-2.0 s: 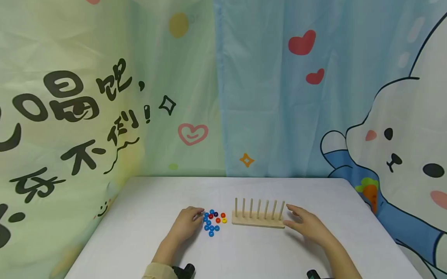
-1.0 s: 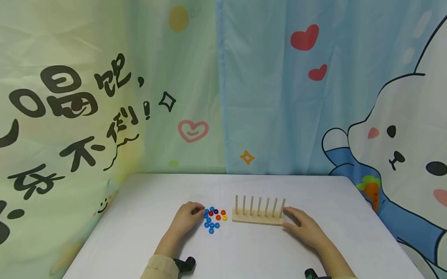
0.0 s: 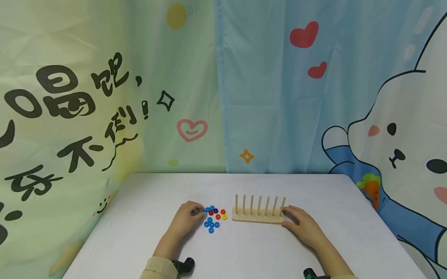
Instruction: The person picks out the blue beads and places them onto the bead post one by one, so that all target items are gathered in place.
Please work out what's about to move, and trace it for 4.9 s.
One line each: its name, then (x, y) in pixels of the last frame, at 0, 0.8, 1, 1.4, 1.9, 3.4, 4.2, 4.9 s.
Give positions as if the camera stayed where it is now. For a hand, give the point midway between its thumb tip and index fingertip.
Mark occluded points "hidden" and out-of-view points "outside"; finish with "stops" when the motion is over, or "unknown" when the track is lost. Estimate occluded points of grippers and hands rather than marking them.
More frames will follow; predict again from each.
blue bead: (205, 212) (222, 193) (228, 192) (237, 194) (237, 202) (237, 212) stops
left hand: (211, 209) (229, 192) (235, 191) (243, 192) (242, 200) (240, 208) (218, 195) (206, 204)

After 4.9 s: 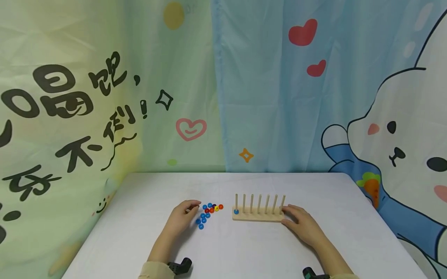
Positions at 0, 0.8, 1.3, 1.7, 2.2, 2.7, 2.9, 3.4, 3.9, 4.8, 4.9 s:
blue bead: (198, 221) (199, 220) (198, 219) (196, 215) (199, 202) (214, 193) (221, 193) (234, 191) (236, 195) (237, 207) (237, 208)
left hand: (206, 203) (205, 217) (205, 217) (203, 213) (207, 201) (222, 191) (228, 191) (241, 189) (243, 193) (241, 204) (241, 205)

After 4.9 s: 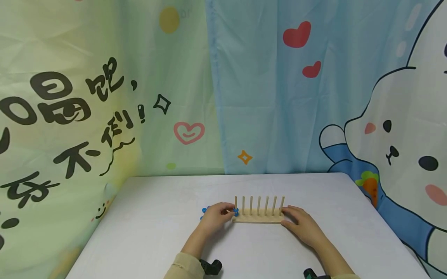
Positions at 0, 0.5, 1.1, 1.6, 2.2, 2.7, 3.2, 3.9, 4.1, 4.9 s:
blue bead: (204, 210) (204, 210) (204, 210) (204, 210) (205, 209) (204, 207) (205, 203) (220, 191) (225, 191) (235, 195)
left hand: (240, 207) (239, 209) (217, 200) (210, 205) (212, 206) (212, 205) (212, 201) (229, 190) (234, 189) (243, 193)

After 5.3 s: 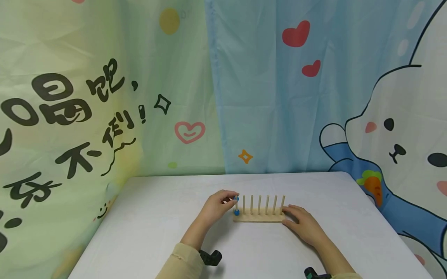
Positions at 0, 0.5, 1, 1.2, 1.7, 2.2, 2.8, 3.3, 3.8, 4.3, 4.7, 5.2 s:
blue bead: (236, 198) (237, 204) (237, 209) stops
blue bead: (202, 229) (202, 229) (202, 229) (202, 229) (202, 229) (202, 229) (202, 229) (201, 227) (200, 225) (202, 219) (211, 208) (225, 199)
left hand: (243, 196) (241, 202) (241, 206) (241, 207) (234, 206) (214, 211) (208, 223) (209, 226) (208, 224) (211, 217) (218, 207) (232, 197)

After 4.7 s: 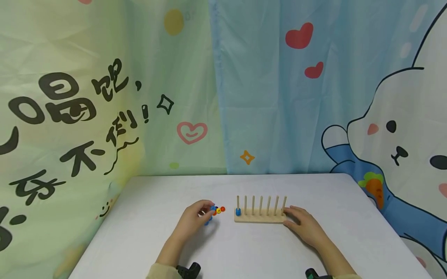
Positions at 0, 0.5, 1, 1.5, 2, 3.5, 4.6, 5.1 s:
blue bead: (213, 208) (226, 199) (234, 195) (237, 197) (237, 201) (238, 208) stops
left hand: (220, 207) (233, 197) (241, 194) (244, 194) (243, 199) (235, 205) (211, 220) (212, 220)

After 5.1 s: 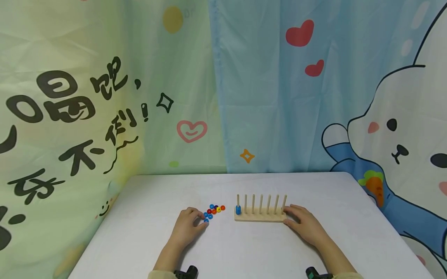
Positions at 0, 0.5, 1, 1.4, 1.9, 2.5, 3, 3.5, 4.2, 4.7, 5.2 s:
blue bead: (206, 220) (206, 218) (205, 215) (210, 209) (219, 199) (232, 194) (236, 193) (238, 197) (238, 203) stops
left hand: (212, 218) (212, 218) (212, 212) (216, 209) (226, 198) (238, 192) (242, 192) (243, 194) (242, 202) (242, 203) (230, 205)

